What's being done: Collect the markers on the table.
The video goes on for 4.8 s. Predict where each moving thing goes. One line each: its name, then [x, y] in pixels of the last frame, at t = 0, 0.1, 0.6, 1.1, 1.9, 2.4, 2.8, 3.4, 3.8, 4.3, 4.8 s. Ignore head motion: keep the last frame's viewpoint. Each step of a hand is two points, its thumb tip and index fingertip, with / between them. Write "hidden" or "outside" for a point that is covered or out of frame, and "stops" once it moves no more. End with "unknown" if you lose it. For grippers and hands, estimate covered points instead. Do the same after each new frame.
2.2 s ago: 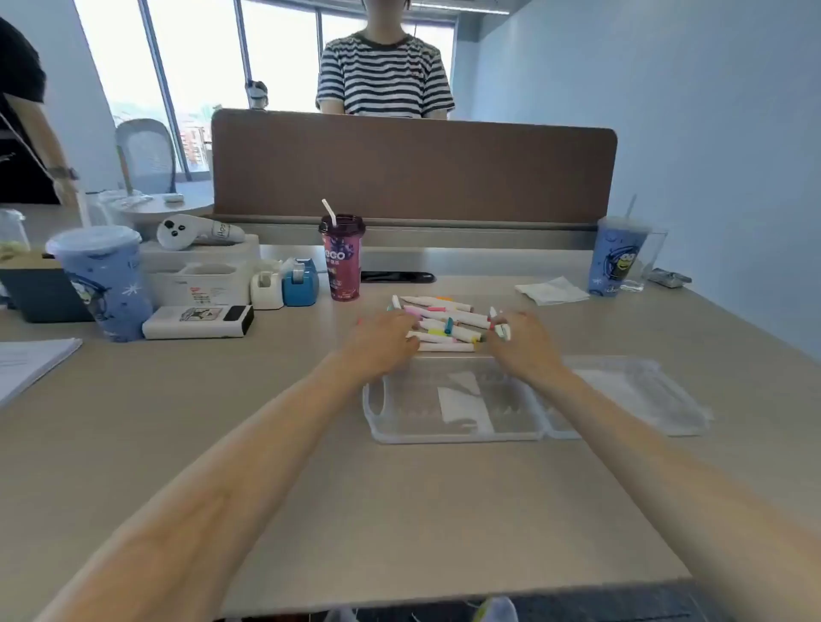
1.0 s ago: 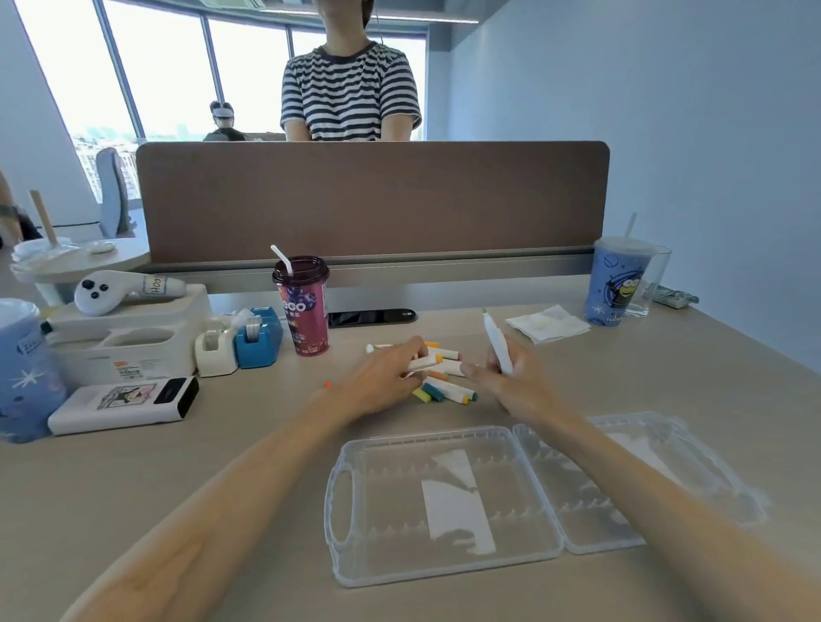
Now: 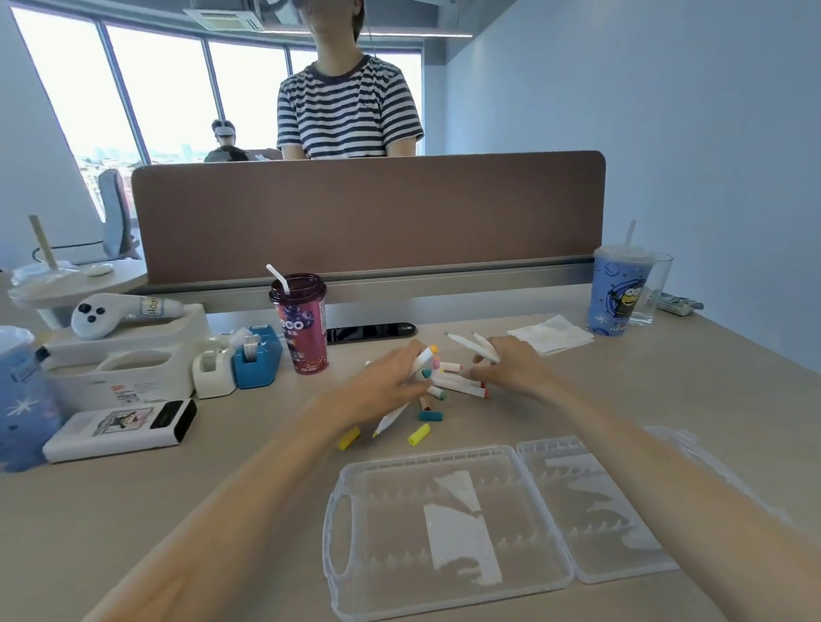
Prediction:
bunch of white markers with bright ends: [417, 378] [405, 374] [384, 373] [406, 376] [357, 356] [345, 371] [368, 361] [216, 405] [197, 427] [122, 491] [98, 548]
bunch of white markers with bright ends: [477, 350] [461, 355] [441, 376] [493, 354] [424, 353] [421, 366] [461, 341] [354, 357] [344, 346] [201, 475] [198, 505]
left hand: [434, 381]/[427, 369] [423, 375]/[414, 368] [390, 378]/[381, 368] [405, 387]/[406, 372] [376, 363]/[363, 357] [360, 375]/[348, 366] [384, 363]/[375, 351] [230, 416]/[222, 405] [226, 410]/[217, 403] [151, 444]/[157, 449] [118, 506]/[117, 500]
right hand: [459, 370]/[475, 368] [440, 378]/[464, 371] [437, 395]/[453, 381] [468, 358]/[479, 373] [418, 365]/[430, 357] [420, 386]/[436, 374] [438, 358]/[447, 363] [346, 379]/[361, 375] [324, 370]/[334, 373] [171, 504]/[174, 501] [175, 500]/[186, 496]

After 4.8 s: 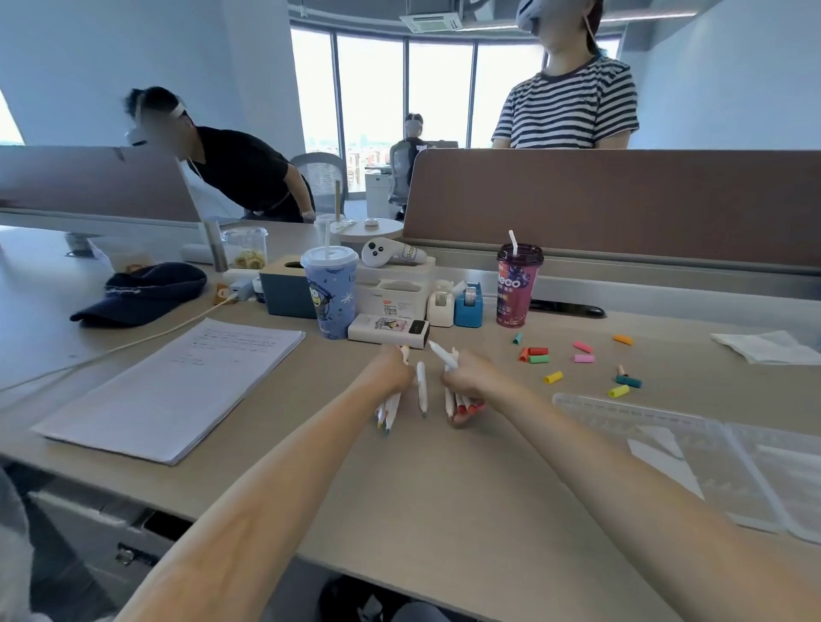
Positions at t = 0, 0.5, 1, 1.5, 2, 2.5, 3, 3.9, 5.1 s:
bunch of white markers with bright ends: [393, 391] [394, 392] [404, 398] [407, 407] [405, 420] [398, 429] [397, 421] [408, 392] [408, 392]
bunch of white markers with bright ends: [454, 385] [445, 392] [443, 402] [440, 419] [438, 424] [426, 434] [430, 427] [467, 422] [467, 422]
handful of pink, orange and teal caps: [620, 373] [620, 373] [620, 373] [620, 373] [620, 373] [620, 373] [620, 373] [620, 373] [591, 355]
left hand: [407, 369]/[399, 368] [397, 364]/[382, 344] [422, 375]/[394, 366] [421, 388]/[416, 368] [419, 411]/[434, 399] [407, 416]/[421, 402] [413, 403]/[415, 389] [419, 387]/[422, 370] [563, 355]/[532, 322]
right hand: [446, 374]/[446, 376] [446, 383]/[452, 395] [448, 387]/[456, 371] [437, 399]/[448, 410] [444, 416]/[443, 414] [429, 437]/[424, 414] [430, 410]/[426, 405] [502, 393]/[481, 385] [573, 357]/[578, 330]

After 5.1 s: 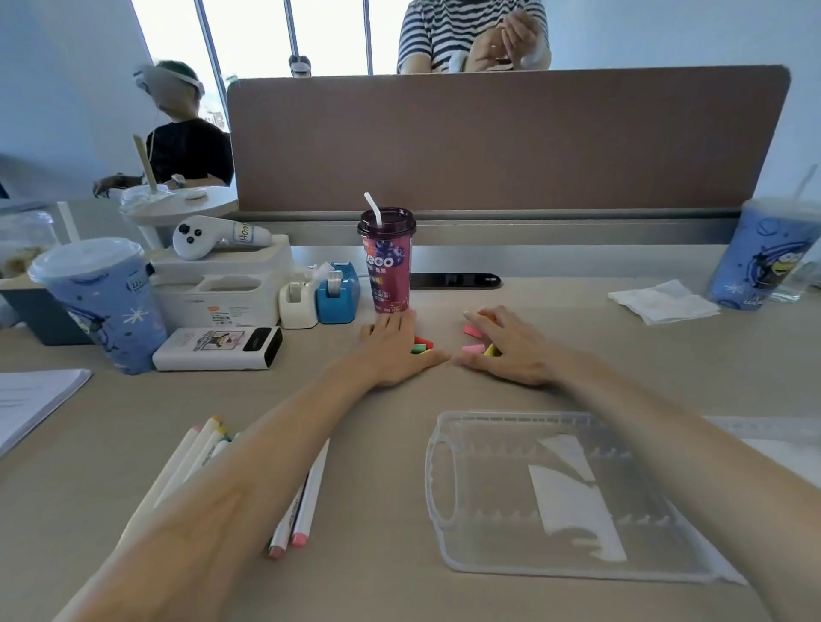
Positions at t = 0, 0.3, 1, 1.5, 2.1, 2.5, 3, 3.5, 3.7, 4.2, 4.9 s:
handful of red, green and teal caps: [421, 345] [425, 345] [407, 318] [397, 357] [397, 357] [415, 354] [412, 363] [417, 369] [422, 373] [416, 358] [244, 375]
handful of pink, orange and teal caps: [481, 344] [463, 343] [512, 311] [520, 366] [524, 346] [512, 376] [508, 342] [493, 361] [491, 363] [480, 333] [271, 377]
pink marker cap: [473, 349] [461, 343] [485, 321] stops
left hand: [448, 349]/[413, 307] [443, 348]/[428, 339] [420, 308]/[415, 312] [416, 359]/[401, 347] [398, 360]/[397, 346] [416, 356]/[419, 346] [413, 353]/[412, 348] [430, 366]/[414, 362] [446, 390]/[422, 370] [432, 361]/[410, 361] [271, 380]/[250, 375]
right hand: [459, 351]/[466, 311] [451, 351]/[452, 343] [499, 308]/[508, 322] [509, 366]/[528, 370] [517, 348]/[523, 356] [506, 389]/[515, 381] [498, 344]/[503, 347] [493, 364]/[499, 368] [498, 365]/[504, 369] [473, 336]/[484, 344] [275, 387]/[273, 379]

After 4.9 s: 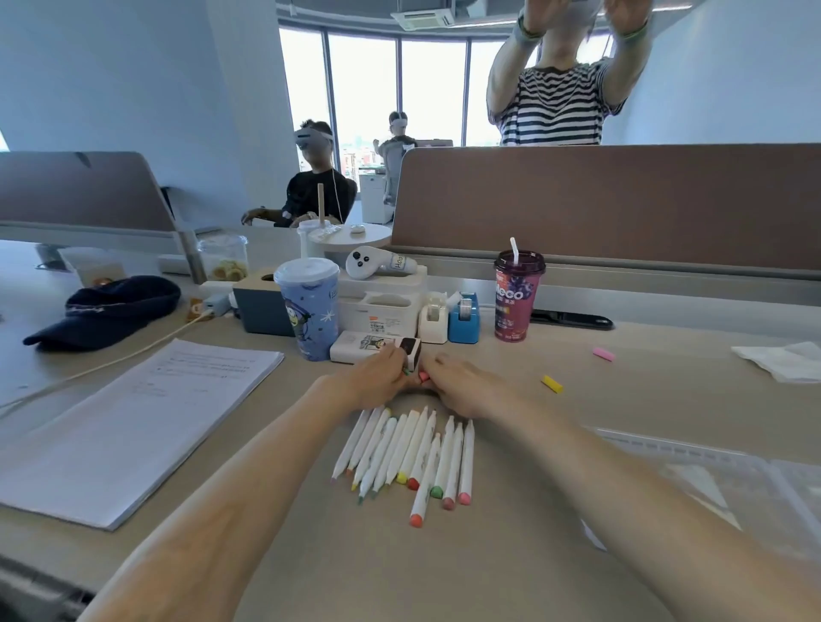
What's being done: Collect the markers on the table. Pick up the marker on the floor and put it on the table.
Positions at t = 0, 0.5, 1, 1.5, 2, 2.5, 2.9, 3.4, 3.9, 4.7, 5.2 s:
handful of pink, orange and teal caps: [426, 376] [441, 386] [441, 386] [441, 386] [441, 386] [441, 386] hidden hidden hidden hidden hidden
yellow marker cap: [552, 383] [577, 359] [598, 338] [522, 358] [450, 384] [450, 384] hidden hidden hidden hidden hidden
pink marker cap: [603, 354] [603, 354] [601, 335] [536, 364] [459, 397] [459, 397] hidden hidden hidden hidden hidden
left hand: [423, 378]/[404, 372] [435, 361]/[429, 353] [537, 356]/[535, 352] [477, 348]/[481, 345] [440, 389]/[442, 384] outside unknown
right hand: [427, 384]/[424, 378] [506, 360]/[509, 354] [604, 343]/[604, 341] [513, 366]/[512, 362] [499, 383]/[488, 365] outside unknown

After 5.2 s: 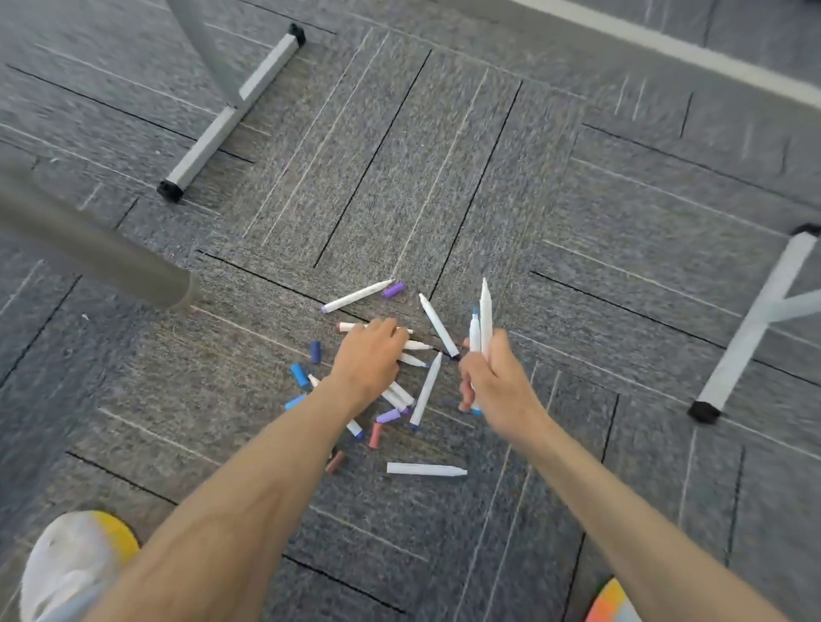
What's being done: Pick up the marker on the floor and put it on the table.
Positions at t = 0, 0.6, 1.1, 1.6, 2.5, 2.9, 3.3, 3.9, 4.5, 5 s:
bunch of white markers with purple and grey ends: [400, 353] [335, 341] [380, 381] [395, 362] [363, 341] [391, 321] [370, 327] [332, 321] [357, 293] [200, 280]
bunch of white markers with blue, brown and black ends: [481, 340] [440, 368] [488, 384] [468, 424] [470, 375] [558, 374] [476, 335] [417, 349] [512, 358] [373, 344]
left hand: [386, 348]/[399, 337] [356, 349]/[352, 361] [363, 392]/[382, 370] [396, 372]/[382, 358] [373, 358]/[359, 349] [385, 331]/[376, 317] [378, 342]/[363, 351] [343, 334]/[341, 333] [354, 308]/[337, 297] [282, 295]/[256, 349]
right hand: [467, 355]/[467, 357] [431, 376]/[449, 398] [466, 366]/[456, 391] [446, 438]/[468, 451] [429, 347]/[448, 371] [493, 369]/[527, 393] [456, 339]/[468, 345] [407, 368]/[423, 375] [468, 373]/[475, 380] [321, 338]/[321, 338]

